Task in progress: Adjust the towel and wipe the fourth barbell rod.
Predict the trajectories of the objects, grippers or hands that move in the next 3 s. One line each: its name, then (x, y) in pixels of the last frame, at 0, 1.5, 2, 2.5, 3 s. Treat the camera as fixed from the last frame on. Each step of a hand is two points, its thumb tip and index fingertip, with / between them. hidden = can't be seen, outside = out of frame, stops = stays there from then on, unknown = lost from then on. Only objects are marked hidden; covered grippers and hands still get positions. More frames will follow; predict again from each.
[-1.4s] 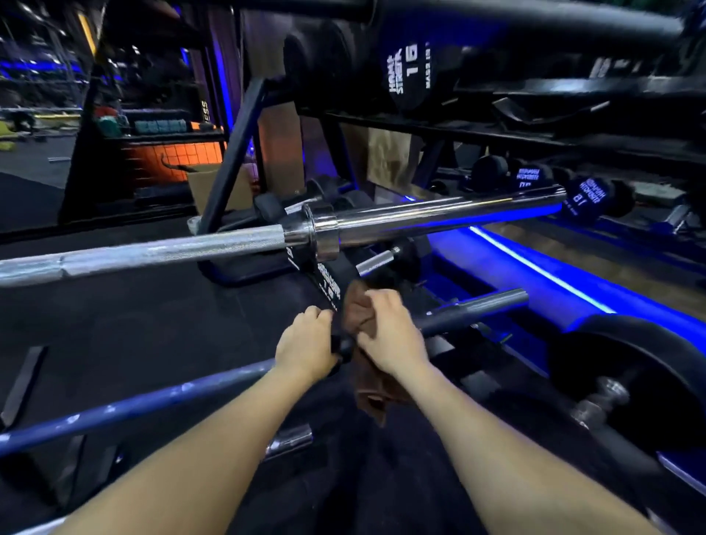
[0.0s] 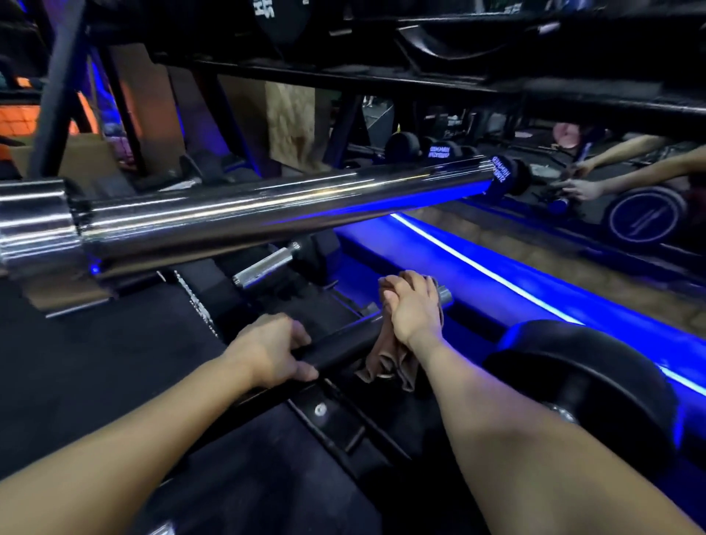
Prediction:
brown towel: (395, 334) (199, 439) (317, 376) (392, 333) (398, 331)
left hand: (315, 370)/(306, 337) (170, 441)/(144, 435) (250, 393)/(249, 344) (316, 363)/(310, 341) (316, 356)/(312, 356)
right hand: (388, 291)/(388, 276) (180, 390)/(184, 356) (315, 325)/(321, 304) (396, 288)/(404, 273) (407, 296)/(431, 278)

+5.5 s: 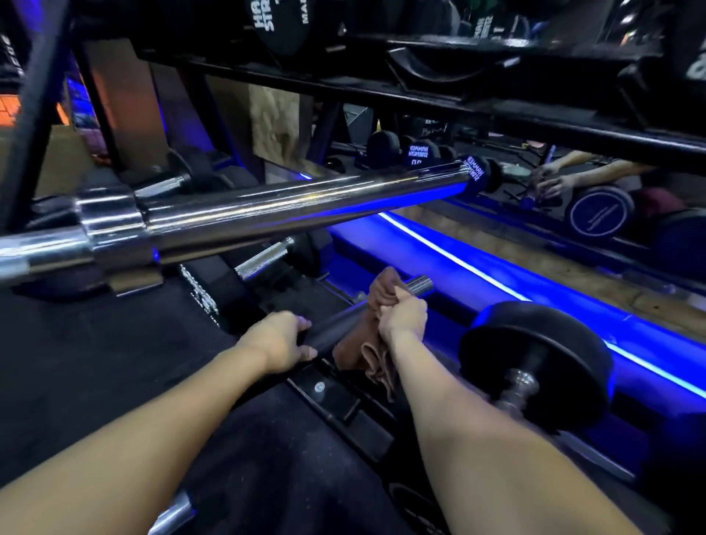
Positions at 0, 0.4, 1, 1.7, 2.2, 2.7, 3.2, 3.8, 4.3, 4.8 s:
brown towel: (371, 331) (298, 381) (233, 448) (286, 418) (219, 425) (279, 381) (360, 335) (327, 352) (293, 369) (224, 416)
left hand: (315, 349)/(310, 317) (227, 391)/(225, 353) (192, 423)/(183, 363) (200, 405)/(189, 356) (199, 432)/(182, 379) (209, 379)/(186, 366) (325, 341)/(311, 304) (331, 342)/(324, 321) (218, 393)/(212, 353) (180, 382)/(176, 372)
right hand: (394, 298)/(393, 293) (307, 344)/(323, 320) (235, 413)/(223, 387) (266, 370)/(295, 334) (182, 389)/(196, 361) (261, 341)/(264, 322) (359, 292)/(362, 281) unknown

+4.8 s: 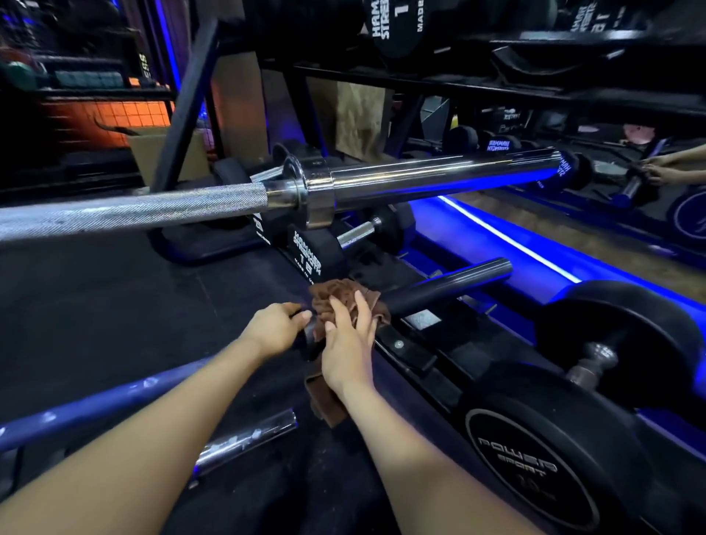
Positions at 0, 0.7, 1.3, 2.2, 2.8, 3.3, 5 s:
brown towel: (336, 342) (425, 308) (466, 295) (341, 354) (343, 330) (398, 313) (414, 315)
left hand: (308, 311)/(301, 307) (385, 299)/(382, 279) (422, 301)/(422, 276) (316, 329)/(302, 301) (306, 317)/(304, 311) (310, 312)/(301, 305) (373, 294)/(372, 280)
right hand: (330, 319)/(328, 295) (429, 273)/(438, 255) (484, 271)/(503, 266) (338, 337)/(330, 297) (317, 324)/(321, 297) (394, 292)/(410, 271) (433, 280)/(457, 273)

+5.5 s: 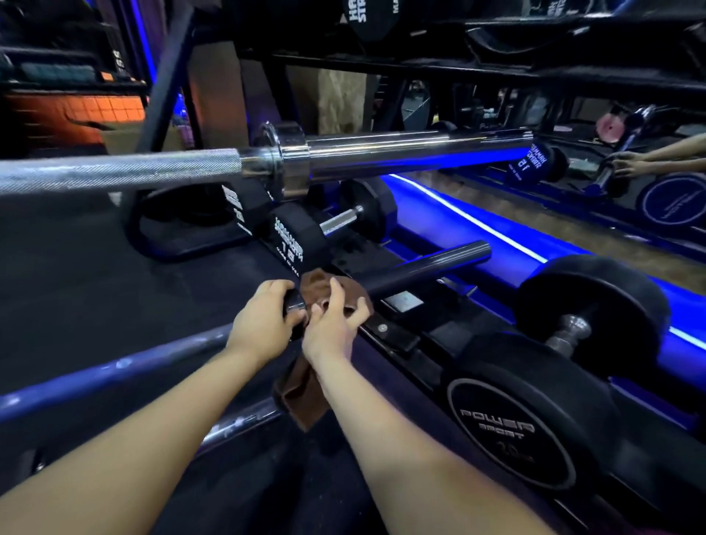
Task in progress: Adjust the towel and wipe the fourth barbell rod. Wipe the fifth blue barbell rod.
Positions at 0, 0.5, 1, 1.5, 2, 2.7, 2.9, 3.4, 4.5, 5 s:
brown towel: (316, 344) (370, 311) (348, 328) (354, 317) (331, 342) (275, 345) (243, 362) (264, 354) (247, 344) (243, 338)
left hand: (301, 310)/(290, 282) (287, 278)/(279, 286) (300, 301)/(287, 282) (295, 297)/(286, 287) (292, 295)/(284, 287) (196, 327)/(187, 298) (152, 347)/(144, 312) (123, 370)/(130, 351) (125, 367)/(134, 347) (123, 368)/(128, 350)
right hand: (319, 304)/(331, 277) (375, 270)/(393, 254) (349, 280)/(355, 258) (358, 281)/(364, 256) (338, 306)/(341, 279) (265, 284)/(279, 262) (222, 302)/(236, 281) (218, 294)/(230, 302) (216, 309)/(232, 320) (208, 318)/(220, 329)

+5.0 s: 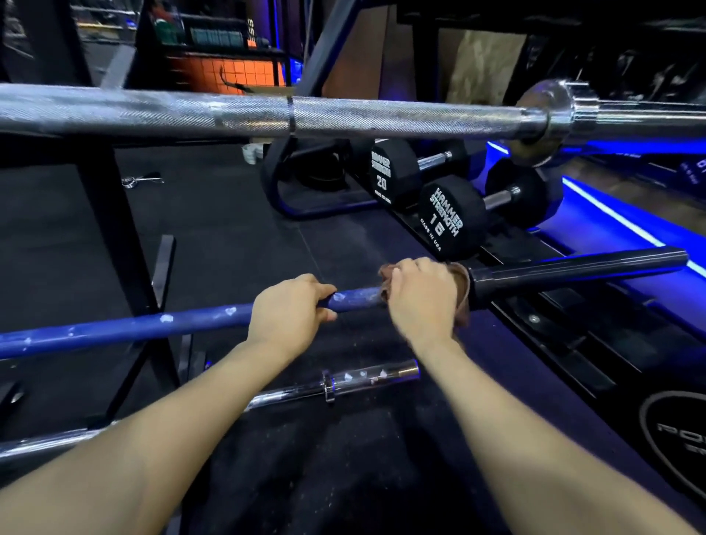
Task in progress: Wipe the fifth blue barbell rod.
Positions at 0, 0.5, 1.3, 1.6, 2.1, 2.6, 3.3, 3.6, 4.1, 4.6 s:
brown towel: (426, 298) (425, 298) (346, 325) (415, 303) (405, 297) (336, 332) (331, 309) (333, 341) (281, 316) (281, 311)
left hand: (335, 302)/(334, 288) (300, 307)/(303, 282) (299, 305)/(301, 292) (303, 303)/(303, 291) (263, 312)/(261, 291) (251, 309)/(251, 294) (250, 309)/(249, 294) (250, 308)/(248, 296) (218, 308)/(216, 301) (213, 307)/(210, 299)
right hand: (401, 273)/(400, 286) (400, 271)/(401, 281) (314, 288)/(327, 290) (375, 274)/(377, 284) (373, 272)/(386, 264) (298, 272)/(306, 279) (294, 295)/(299, 295) (295, 271)/(306, 276) (237, 296)/(246, 305) (240, 299)/(248, 304)

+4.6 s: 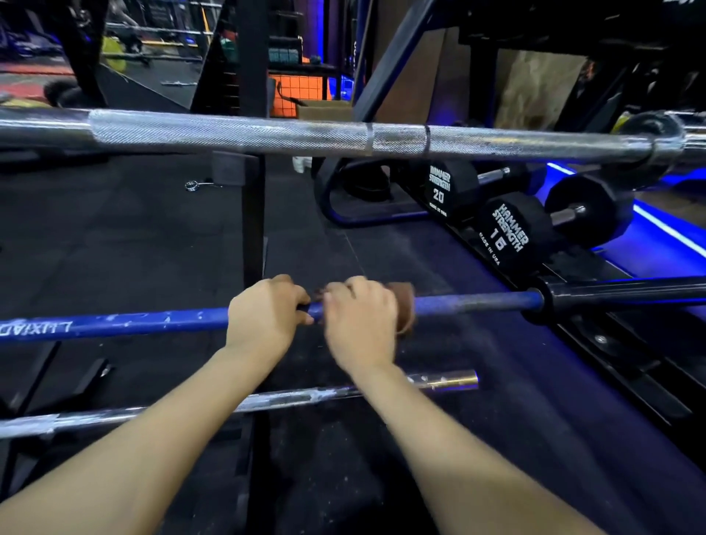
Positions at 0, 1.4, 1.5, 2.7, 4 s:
brown towel: (370, 311) (350, 319) (346, 341) (331, 342) (295, 328)
left hand: (312, 303)/(307, 295) (267, 317)/(276, 305) (271, 318)/(277, 302) (265, 312)/(277, 299) (229, 311)/(230, 302)
right hand: (335, 297)/(338, 303) (319, 316)/(327, 296) (316, 291)/(330, 293) (316, 289)/(322, 285) (271, 288)/(284, 286)

